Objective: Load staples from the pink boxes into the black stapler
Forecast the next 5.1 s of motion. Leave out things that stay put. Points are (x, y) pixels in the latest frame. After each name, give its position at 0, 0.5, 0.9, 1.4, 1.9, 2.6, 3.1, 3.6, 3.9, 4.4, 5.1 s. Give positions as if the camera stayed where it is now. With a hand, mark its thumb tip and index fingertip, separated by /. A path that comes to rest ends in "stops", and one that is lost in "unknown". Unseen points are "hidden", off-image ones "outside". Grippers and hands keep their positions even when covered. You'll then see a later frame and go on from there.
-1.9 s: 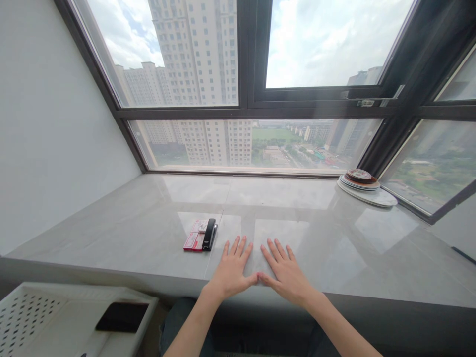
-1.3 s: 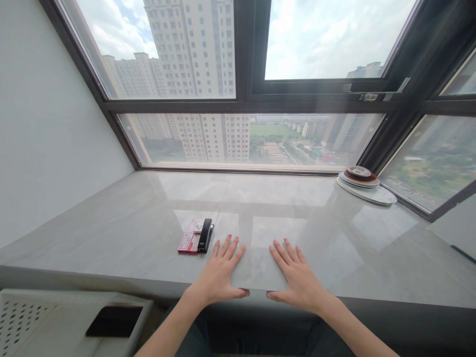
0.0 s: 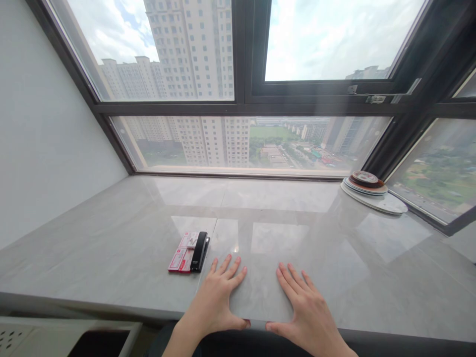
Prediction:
black stapler: (199, 252) (199, 252) (199, 252) (199, 252) (199, 252) (217, 250) (247, 256) (262, 252) stops
pink staple box: (186, 262) (186, 262) (186, 262) (186, 262) (186, 262) (186, 262) (186, 262) (186, 262) (199, 266) (260, 279) (251, 284)
left hand: (242, 333)/(249, 268) (243, 334)/(252, 279) (244, 333)/(252, 293) (241, 327)/(249, 289) (252, 335)/(247, 269) (236, 332)/(242, 315) (252, 290)/(251, 265) (230, 276)/(227, 256) (200, 282)/(202, 267) (254, 298)/(257, 278) (249, 299)/(252, 275)
right hand: (272, 328)/(277, 270) (274, 329)/(275, 277) (274, 327)/(272, 287) (275, 328)/(268, 296) (258, 299)/(252, 274) (217, 260)/(210, 245) (244, 255)/(243, 246) (301, 258)/(294, 247) (286, 281)/(284, 270) (270, 277)/(272, 287) (262, 284)/(258, 286)

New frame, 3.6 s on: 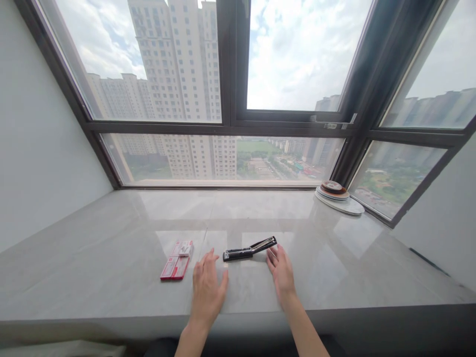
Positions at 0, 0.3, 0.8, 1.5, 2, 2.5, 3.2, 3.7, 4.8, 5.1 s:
black stapler: (249, 251) (249, 251) (249, 251) (249, 251) (249, 251) (249, 252) (250, 263) (254, 261) (272, 261) (256, 268)
pink staple box: (179, 269) (192, 271) (248, 276) (240, 279) (255, 277) (255, 283) (254, 283) (254, 283) (230, 277) (233, 280)
left hand: (222, 271)/(219, 255) (195, 280)/(196, 267) (243, 287)/(244, 270) (238, 288)/(240, 268) (237, 275)/(239, 272) (229, 266)/(227, 258) (232, 277)/(229, 270) (231, 276)/(230, 269) (235, 283)/(245, 273) (238, 275)/(237, 265)
right hand: (279, 250)/(275, 244) (268, 270)/(267, 264) (255, 270)/(258, 279) (249, 276)/(246, 278) (260, 284)/(258, 273) (250, 273)/(249, 273) (241, 264)/(241, 261) (269, 263)/(272, 267) (268, 256)/(267, 255) (255, 264)/(252, 261)

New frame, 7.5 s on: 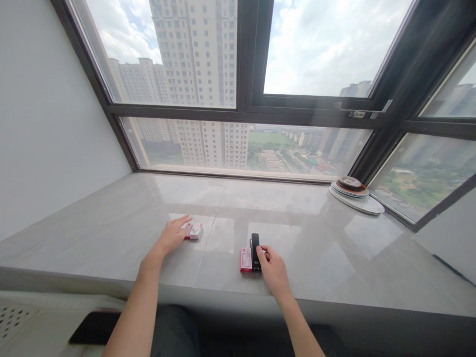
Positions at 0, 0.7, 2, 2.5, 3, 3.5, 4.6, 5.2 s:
black stapler: (255, 253) (256, 254) (258, 254) (327, 249) (343, 251) stops
pink staple box: (187, 230) (247, 256) (249, 260) (320, 254) (335, 255) stops
small white and pink box: (196, 231) (196, 231) (249, 242) (310, 237) (324, 238) stops
left hand: (192, 230)/(196, 220) (248, 269)/(251, 244) (248, 240)/(246, 242) (313, 237)/(305, 237) (327, 247)/(320, 239) (238, 256)/(237, 238) (233, 253)/(232, 237) (233, 251)/(232, 236)
right hand: (261, 250)/(258, 252) (261, 250)/(257, 253) (254, 276)/(254, 253) (325, 269)/(322, 260) (354, 267)/(360, 246) (269, 262)/(270, 244) stops

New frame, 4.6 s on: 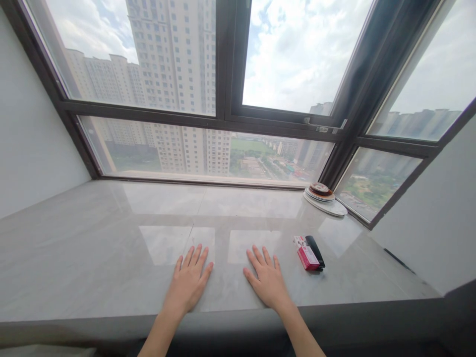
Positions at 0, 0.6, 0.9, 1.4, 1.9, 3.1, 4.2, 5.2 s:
right hand: (247, 269)/(249, 251) (247, 269)/(248, 250) (246, 268)/(248, 249) (239, 263)/(246, 245) (240, 264)/(247, 245) unknown

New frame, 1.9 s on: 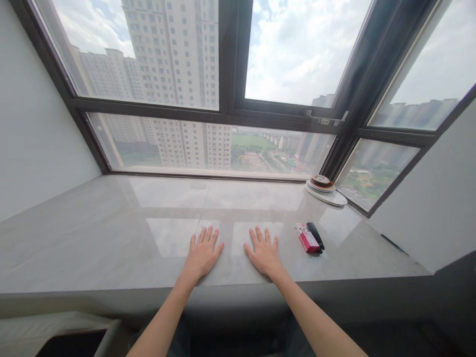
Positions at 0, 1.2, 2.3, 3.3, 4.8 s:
black stapler: (315, 237) (315, 237) (315, 237) (314, 239) (270, 248)
pink staple box: (309, 241) (309, 241) (309, 241) (309, 241) (195, 260)

